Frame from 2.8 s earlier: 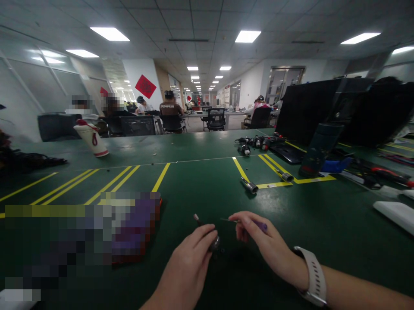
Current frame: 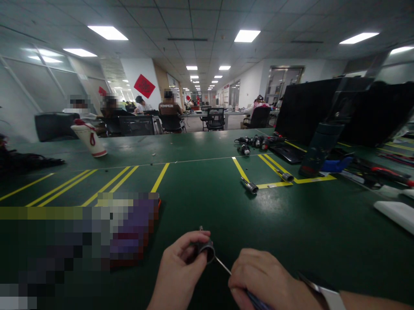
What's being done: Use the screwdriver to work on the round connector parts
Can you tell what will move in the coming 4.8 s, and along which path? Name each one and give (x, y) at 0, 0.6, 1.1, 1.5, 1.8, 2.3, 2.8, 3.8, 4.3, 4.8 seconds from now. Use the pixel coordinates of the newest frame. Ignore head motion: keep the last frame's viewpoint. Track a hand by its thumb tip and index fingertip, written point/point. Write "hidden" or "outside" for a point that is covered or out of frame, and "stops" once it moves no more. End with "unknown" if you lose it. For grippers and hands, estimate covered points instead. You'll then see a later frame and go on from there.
purple-handled screwdriver: (242, 286) (243, 255) (245, 250) (248, 261) (247, 273) (244, 282) (242, 284) (238, 250) (248, 256) (249, 245)
round metal connector: (206, 250) (201, 243) (202, 244) (205, 246) (207, 251) (207, 254) (207, 254) (195, 236) (199, 239) (204, 243)
left hand: (208, 250)/(209, 243) (206, 240)/(204, 228) (207, 242)/(206, 230) (209, 246)/(210, 232) (210, 248)/(212, 238) (210, 248)/(215, 240) (211, 247)/(215, 238) (198, 236)/(198, 221) (201, 241)/(202, 224) (207, 244)/(205, 229)
right hand: (234, 291)/outside (229, 249)/(238, 272) (228, 244)/(237, 267) (239, 260)/(235, 276) (237, 275)/(230, 285) (236, 284)/(229, 298) (236, 285)/(231, 300) (226, 244)/(231, 265) (226, 251)/(236, 274) (241, 236)/(239, 255)

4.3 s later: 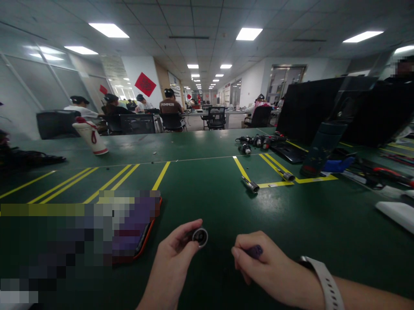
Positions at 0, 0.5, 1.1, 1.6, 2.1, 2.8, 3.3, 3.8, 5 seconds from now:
purple-handled screwdriver: (248, 254) (250, 243) (245, 271) (242, 285) (235, 262) (266, 175) (257, 184) (248, 192) hidden
round metal connector: (200, 237) (205, 240) (208, 247) (208, 248) (210, 249) (266, 175) (271, 175) stops
round metal connector: (251, 185) (251, 185) (251, 185) (251, 185) (251, 185) (251, 185) (251, 185) (243, 189) (233, 177)
left hand: (202, 239)/(203, 222) (208, 242)/(205, 227) (207, 244)/(210, 236) (209, 245)/(212, 242) (211, 247)/(213, 242) (228, 259)/(220, 238) unknown
right hand: (226, 249)/(236, 271) (242, 234)/(240, 253) (235, 272)/(229, 285) (235, 284)/(229, 298) (237, 294)/(227, 298) (266, 180)/(261, 177) (274, 180)/(269, 178) (244, 195)/(243, 191) (229, 184)/(228, 180)

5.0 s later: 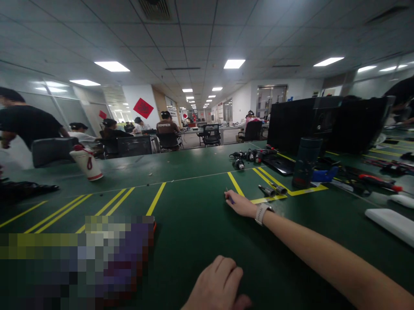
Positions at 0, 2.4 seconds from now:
round metal connector: (228, 195) (208, 295)
left hand: (246, 300)/(242, 275) (209, 308)/(220, 278)
right hand: (226, 202)/(224, 197) (250, 249)/(252, 271)

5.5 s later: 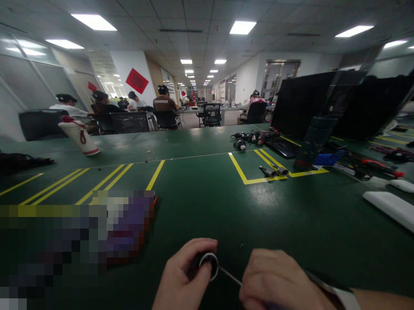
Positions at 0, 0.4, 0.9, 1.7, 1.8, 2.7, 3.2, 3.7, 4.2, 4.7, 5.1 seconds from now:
purple-handled screwdriver: (247, 288) (258, 217) (251, 225) (251, 231) (251, 229) (252, 226) (246, 233) (254, 231) (252, 268) (246, 285) (244, 290)
round metal connector: (208, 265) (206, 254) (203, 245) (211, 253) (212, 254) (225, 266) (216, 253) (209, 246) (211, 251) (210, 256) (211, 256)
left hand: (212, 259)/(219, 246) (216, 266)/(215, 242) (215, 253)/(210, 232) (221, 260)/(218, 238) (223, 263)/(220, 240) (225, 276)/(236, 255) (225, 264)/(223, 241) (214, 247)/(213, 232) (214, 250)/(217, 235) (210, 250)/(218, 238) (208, 250)/(219, 238)
right hand: (257, 283)/(251, 299) (245, 215)/(252, 232) (239, 221)/(242, 235) (239, 227)/(242, 241) (238, 226)/(242, 241) (237, 222)/(242, 238) (233, 232)/(239, 247) (247, 224)/(245, 239) (239, 271)/(230, 276) (236, 296)/(226, 295) (235, 302)/(228, 300)

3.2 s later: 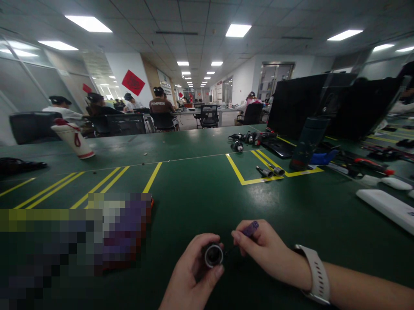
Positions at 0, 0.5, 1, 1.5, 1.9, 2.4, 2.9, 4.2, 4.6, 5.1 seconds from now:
purple-handled screwdriver: (244, 234) (251, 231) (249, 268) (243, 286) (241, 291) (241, 289) (240, 288) (246, 248) (247, 272) (241, 286)
round metal connector: (213, 255) (207, 248) (209, 253) (208, 258) (209, 259) (210, 259) (208, 259) (204, 245) (206, 251) (205, 255)
left hand: (223, 266)/(221, 242) (212, 249)/(211, 234) (211, 252)/(214, 237) (208, 253)/(216, 240) (206, 253)/(217, 240) (207, 255)/(218, 240) (206, 253)/(215, 240) (206, 245)/(207, 231) (207, 249)/(211, 236) (206, 250)/(213, 238)
right hand: (231, 233)/(236, 249) (244, 224)/(243, 240) (236, 272)/(228, 278) (233, 298)/(224, 297) (232, 303)/(225, 302) (235, 301)/(228, 300) (237, 294)/(229, 296) (239, 249)/(233, 261) (236, 275)/(224, 277) (232, 286)/(221, 289)

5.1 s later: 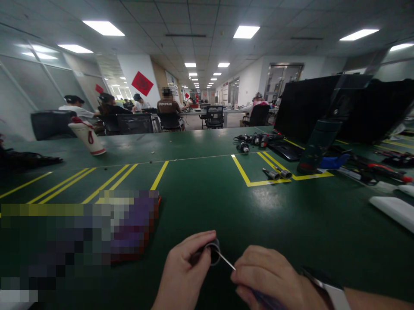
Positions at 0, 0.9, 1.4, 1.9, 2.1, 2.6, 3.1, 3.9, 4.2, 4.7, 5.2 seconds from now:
purple-handled screwdriver: (248, 285) (242, 284) (261, 221) (259, 192) (240, 171) (231, 184) (227, 181) (232, 187) (227, 183) stops
round metal connector: (212, 252) (210, 253) (196, 209) (209, 182) (208, 182) (208, 184) (210, 184) stops
left hand: (212, 248)/(220, 236) (211, 245)/(219, 237) (215, 211)/(209, 198) (220, 181)/(214, 181) (219, 181)/(213, 184) (216, 182)/(212, 186) (218, 183)/(214, 187) stops
right hand: (240, 284)/(229, 287) (241, 303)/(230, 296) (252, 219)/(247, 227) (252, 189)/(252, 193) (241, 166)/(240, 173) (225, 184)/(222, 188) (227, 179)/(224, 183) (227, 184)/(223, 188) (229, 182)/(225, 186) (228, 183)/(224, 188) (230, 182)/(227, 185)

